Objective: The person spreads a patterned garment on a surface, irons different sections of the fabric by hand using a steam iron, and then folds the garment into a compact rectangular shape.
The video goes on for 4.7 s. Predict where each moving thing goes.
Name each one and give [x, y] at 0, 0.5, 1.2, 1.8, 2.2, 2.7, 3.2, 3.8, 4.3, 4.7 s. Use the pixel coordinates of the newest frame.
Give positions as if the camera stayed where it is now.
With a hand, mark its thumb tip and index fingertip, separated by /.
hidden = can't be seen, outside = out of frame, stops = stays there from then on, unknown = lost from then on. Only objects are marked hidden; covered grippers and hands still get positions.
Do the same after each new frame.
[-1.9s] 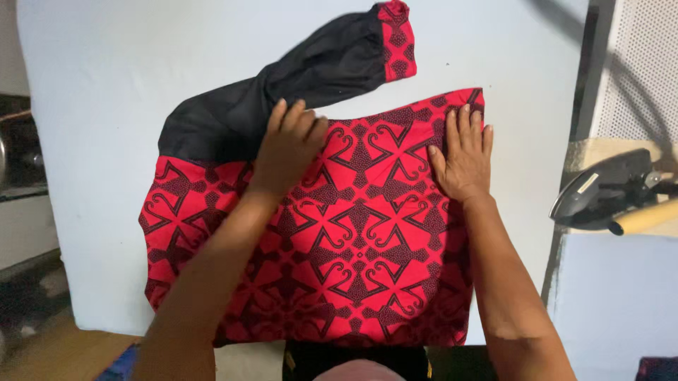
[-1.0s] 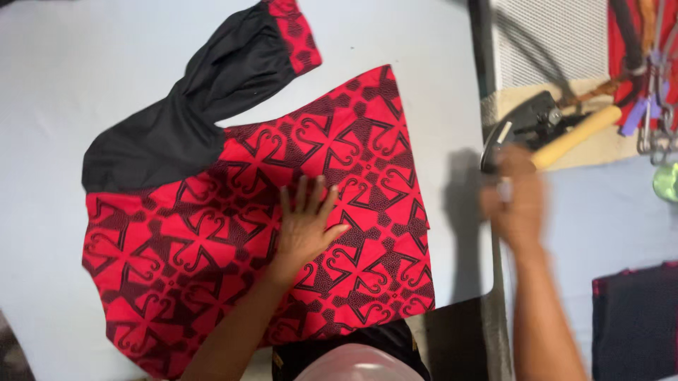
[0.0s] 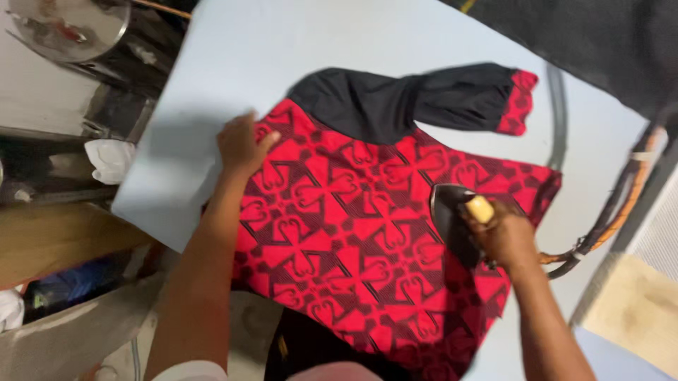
red and black patterned shirt: [366, 212] [370, 214] [368, 211] [368, 203] [393, 208] [393, 208] [393, 208] [393, 208] [368, 212] [366, 219]
steam iron with wooden handle: [468, 222] [451, 206] [547, 215] [520, 207] [542, 215] [543, 205] [504, 198] [497, 227] [468, 242] [414, 207]
left hand: [275, 132]/[257, 116] [268, 135]/[263, 138] [262, 131]/[261, 134] [255, 123]/[254, 124] [273, 117]/[267, 110] [422, 128]/[434, 119] [411, 127]/[418, 120] [374, 224]/[377, 200] [282, 131]/[257, 115] [280, 120]/[276, 130]
right hand: [468, 217]/[489, 209] [456, 193]/[465, 191] [559, 195]/[577, 202] [536, 196]/[542, 195] [548, 206]/[558, 196] [534, 191]/[557, 189] [514, 187]/[523, 181] [494, 237]/[487, 221] [468, 246]/[479, 232] [413, 208]/[421, 190]

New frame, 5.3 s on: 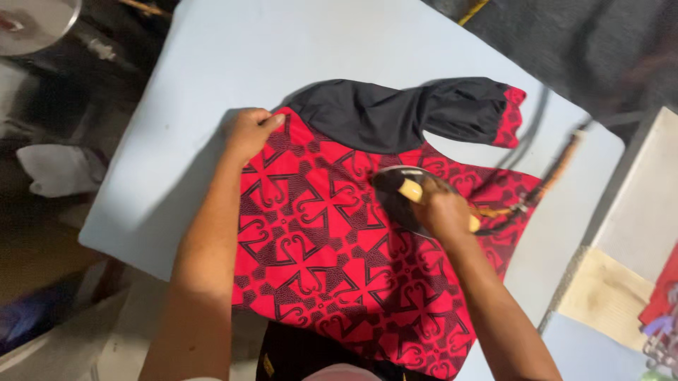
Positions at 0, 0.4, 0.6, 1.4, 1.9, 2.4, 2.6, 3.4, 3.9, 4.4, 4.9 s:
red and black patterned shirt: [366, 220] [361, 221] [361, 225] [390, 213] [382, 208] [382, 202] [382, 204] [365, 201] [377, 211] [375, 219] [373, 198]
steam iron with wooden handle: [418, 201] [460, 208] [431, 221] [315, 145] [499, 201] [548, 258] [536, 265] [530, 256] [582, 215] [358, 242] [388, 236]
left hand: [283, 119]/[277, 129] [286, 131]/[270, 135] [280, 136]/[266, 142] [256, 207]/[241, 212] [246, 194]/[236, 196] [246, 197]/[246, 197] [248, 199]/[249, 198] [237, 198]/[236, 200] [246, 195]/[246, 189] [225, 206]/[219, 203] [218, 217]/[210, 217]
right hand: [421, 195]/[430, 178] [471, 183]/[486, 186] [442, 206]/[460, 207] [303, 138]/[307, 137] [446, 186]/[457, 180] [520, 256]/[516, 245] [506, 264]/[506, 258] [496, 256]/[498, 250] [572, 185]/[585, 192] [386, 213]/[400, 205] [360, 198]/[369, 197]

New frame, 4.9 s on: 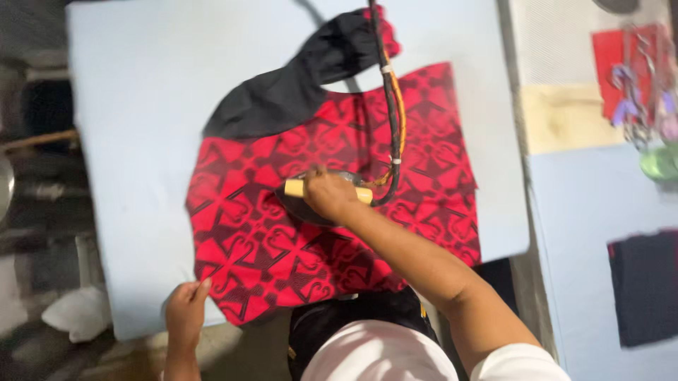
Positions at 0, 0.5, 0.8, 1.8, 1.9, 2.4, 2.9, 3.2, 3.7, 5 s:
red and black patterned shirt: [328, 178] [306, 190] [294, 198] [331, 195] [326, 202] [265, 174] [283, 158] [293, 155] [302, 171] [291, 149]
steam iron with wooden handle: [323, 197] [512, 138] [545, 130] [519, 99] stops
right hand: [308, 185]/[315, 179] [503, 117]/[528, 128] [539, 110]/[563, 114] [274, 130]/[265, 110] [288, 125]/[283, 115] [238, 52]/[212, 9] [415, 204]/[430, 208] [420, 216]/[420, 216] [445, 102]/[458, 92] [417, 124]/[425, 122]

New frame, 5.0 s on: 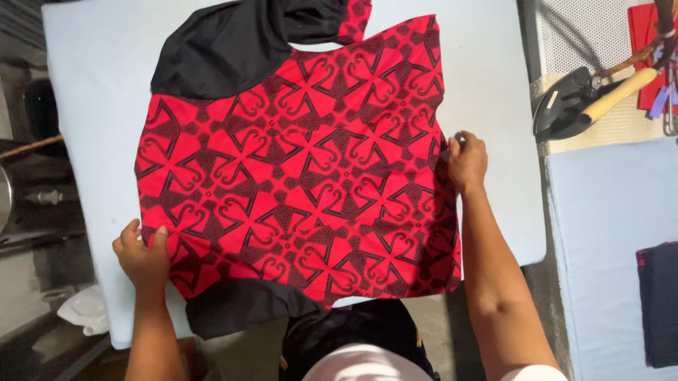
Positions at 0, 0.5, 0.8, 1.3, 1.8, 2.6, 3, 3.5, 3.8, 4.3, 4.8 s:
red and black patterned shirt: [297, 164] [292, 163] [289, 168] [296, 166] [305, 158] [307, 161] [307, 160] [305, 164] [307, 160] [320, 149] [323, 139]
left hand: [162, 231]/[135, 221] [158, 229]/[130, 218] [180, 225]/[157, 215] [412, 181]/[405, 189] [412, 171]/[411, 179] [422, 183]/[407, 182] [404, 175]/[402, 177] [405, 178]/[402, 180] [415, 173]/[411, 173] [433, 146]/[430, 137] [462, 25]/[459, 17]
right hand: [447, 143]/[458, 139] [461, 170]/[465, 172] [458, 177]/[462, 177] [427, 204]/[426, 197] [467, 173]/[472, 178] [423, 212]/[424, 205] [458, 173]/[463, 174] [451, 196]/[462, 190] [465, 185]/[469, 185] [458, 202]/[461, 193] [443, 193]/[451, 173]

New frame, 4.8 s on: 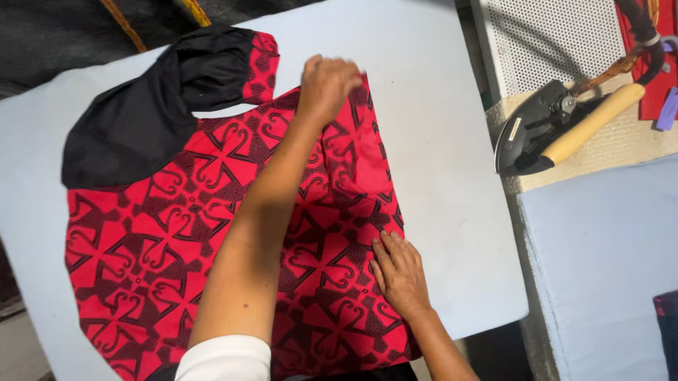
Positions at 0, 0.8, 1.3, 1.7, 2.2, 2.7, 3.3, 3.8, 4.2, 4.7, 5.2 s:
red and black patterned shirt: [233, 228] [247, 253] [247, 253] [247, 253] [239, 270] [247, 254] [243, 282] [203, 327] [228, 255] [229, 268] [238, 309]
left hand: [359, 81]/[353, 75] [330, 227]/[325, 202] [295, 303]/[266, 275] [262, 342]/[225, 322] outside outside outside outside [94, 340]/[71, 332] outside outside
right hand: [372, 262]/[376, 240] [366, 268]/[376, 234] [370, 296]/[380, 255] [422, 344]/[436, 315] [420, 340]/[433, 336] [428, 350]/[429, 342] outside/[433, 354] [415, 354]/[420, 349] [362, 222]/[371, 201] [316, 261]/[319, 246] [269, 378]/[244, 377]

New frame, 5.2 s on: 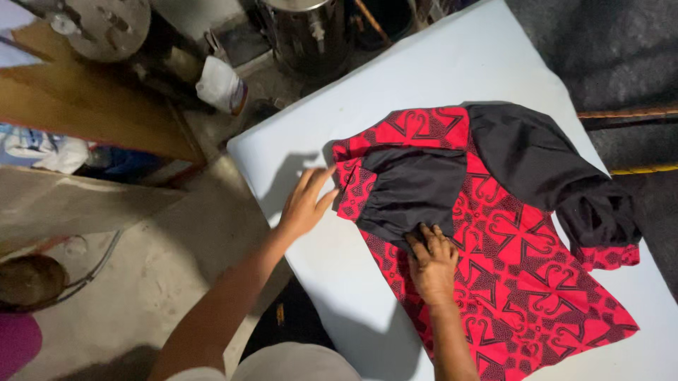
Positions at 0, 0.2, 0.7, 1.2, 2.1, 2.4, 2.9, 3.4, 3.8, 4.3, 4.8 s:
red and black patterned shirt: [482, 222] [480, 225] [501, 240] [478, 231] [474, 209] [470, 208] [471, 205] [471, 211] [474, 211] [488, 237] [488, 237]
left hand: [336, 194]/[333, 171] [340, 193]/[338, 168] [340, 199]/[334, 184] [333, 184]/[324, 177] [319, 155]/[308, 150] [321, 149]/[310, 148] [319, 143]/[306, 145] [320, 143]/[308, 142] [316, 144]/[304, 142] [307, 172]/[296, 154] [364, 240]/[363, 202]
right hand: [408, 254]/[409, 234] [441, 256]/[439, 245] [557, 227]/[548, 227] [501, 248]/[529, 236] [464, 291]/[495, 281] [523, 326]/[538, 323] [516, 365]/[513, 375] [507, 366]/[515, 375] [478, 310]/[518, 306] [430, 318]/[467, 300] [412, 308]/[443, 281]

